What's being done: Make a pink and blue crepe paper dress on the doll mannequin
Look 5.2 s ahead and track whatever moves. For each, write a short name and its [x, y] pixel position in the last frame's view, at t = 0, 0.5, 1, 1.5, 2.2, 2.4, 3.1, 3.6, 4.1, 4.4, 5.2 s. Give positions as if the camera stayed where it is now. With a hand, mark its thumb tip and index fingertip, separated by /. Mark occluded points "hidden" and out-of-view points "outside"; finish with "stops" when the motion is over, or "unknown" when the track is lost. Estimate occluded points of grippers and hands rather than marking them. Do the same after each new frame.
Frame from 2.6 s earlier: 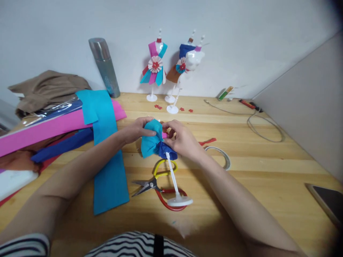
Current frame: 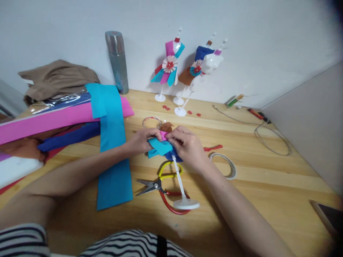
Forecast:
doll mannequin in pink, navy and turquoise crepe paper dress: [170, 151] [171, 151] [171, 151] [170, 147] stops
left hand: [164, 148]/[160, 143] [165, 148]/[160, 144] [165, 147]/[160, 142] [167, 135]/[167, 128] [166, 137]/[166, 128] [164, 137]/[165, 128] [163, 137]/[169, 136] [166, 142]/[167, 141] [170, 134]/[162, 132] [174, 136]/[166, 133] [169, 130]/[164, 130]
right hand: [169, 137]/[163, 141] [169, 137]/[166, 139] [173, 134]/[173, 138] [173, 134]/[174, 131] [173, 126]/[171, 126] [171, 134]/[169, 123] [173, 130]/[171, 125] [176, 127]/[173, 124] [173, 131]/[170, 123] [170, 133]/[167, 124] [170, 134]/[167, 125]

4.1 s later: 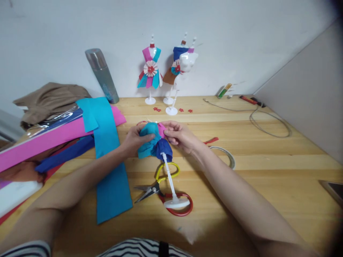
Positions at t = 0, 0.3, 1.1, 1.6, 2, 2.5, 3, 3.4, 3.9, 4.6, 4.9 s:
left hand: [158, 136]/[153, 135] [162, 138]/[156, 136] [159, 132]/[154, 133] [160, 134]/[154, 130] [164, 142]/[162, 135] [162, 140]/[158, 135] [161, 131]/[158, 134] [160, 131]/[157, 135] [159, 130]/[157, 136] stops
right hand: [162, 132]/[159, 126] [160, 136]/[157, 127] [159, 137]/[157, 128] [160, 131]/[157, 127] [159, 136]/[157, 127] [162, 134]/[159, 126] [164, 130]/[165, 128] [162, 133]/[165, 131] [162, 129]/[166, 132] stops

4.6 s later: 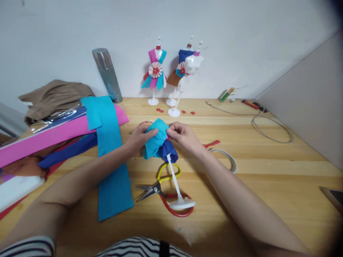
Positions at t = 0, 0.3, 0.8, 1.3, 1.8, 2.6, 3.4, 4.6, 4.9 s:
doll mannequin in pink, navy and turquoise crepe paper dress: [166, 148] [166, 148] [166, 149] [166, 149] [165, 149] [161, 139] [155, 150] stops
left hand: [162, 130]/[158, 137] [162, 130]/[157, 137] [161, 130]/[158, 137] [162, 130]/[158, 136] [162, 131]/[159, 136] [131, 100]/[137, 109] [151, 141]/[154, 140] [155, 140]/[151, 144] [154, 138]/[152, 141]
right hand: [164, 131]/[171, 135] [165, 132]/[170, 136] [166, 133]/[171, 137] [167, 131]/[167, 130] [171, 132]/[176, 135] [160, 151]/[171, 159] [150, 173]/[164, 177] [161, 144]/[161, 145] [160, 143]/[159, 145]

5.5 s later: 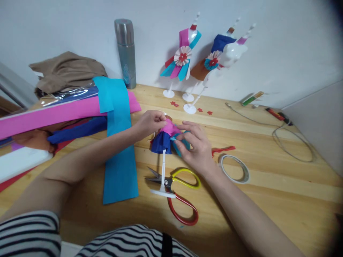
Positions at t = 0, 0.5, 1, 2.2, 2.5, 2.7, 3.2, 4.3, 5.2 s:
left hand: [164, 124]/[164, 126] [165, 122]/[164, 125] [167, 132]/[159, 132] [168, 130]/[158, 132] [170, 132]/[159, 132] [173, 133]/[164, 132] stops
right hand: [176, 139]/[176, 142] [189, 131]/[188, 119] [173, 146]/[170, 139] [171, 148]/[169, 152] [183, 140]/[177, 134] [181, 139]/[176, 138] [185, 137]/[181, 137] [179, 133]/[176, 131] [182, 133]/[185, 132]

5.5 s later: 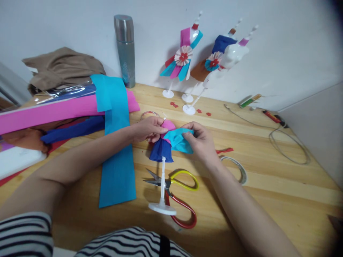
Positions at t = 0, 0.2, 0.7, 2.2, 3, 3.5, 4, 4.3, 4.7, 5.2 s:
left hand: [173, 133]/[165, 135] [173, 133]/[166, 134] [174, 134]/[164, 135] [171, 140]/[170, 137] [173, 140]/[167, 138] [171, 138]/[169, 137] [166, 139]/[168, 137] [166, 138]/[169, 136] [172, 132]/[174, 134] [176, 128]/[168, 135]
right hand: [179, 132]/[182, 133] [175, 135]/[178, 134] [178, 139]/[177, 134] [171, 135]/[173, 137] [174, 133]/[175, 133] [179, 130]/[180, 128] [177, 139]/[174, 125] [179, 140]/[172, 129] [175, 135]/[178, 134] [175, 134]/[179, 134]

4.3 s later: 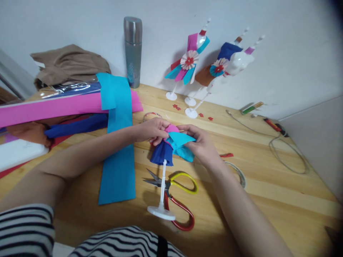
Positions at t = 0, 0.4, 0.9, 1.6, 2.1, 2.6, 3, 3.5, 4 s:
left hand: [168, 139]/[171, 138] [175, 133]/[176, 136] [179, 130]/[170, 136] [176, 131]/[173, 137] [175, 131]/[172, 136] [175, 131]/[172, 137] [175, 131]/[172, 137] [174, 143]/[177, 137] [171, 142]/[171, 138]
right hand: [181, 142]/[175, 131] [177, 137]/[180, 136] [178, 136]/[181, 136] [172, 141]/[175, 143] [172, 139]/[176, 141] [169, 141]/[171, 141] [169, 138]/[171, 135] [173, 137]/[174, 134] [176, 148]/[175, 134]

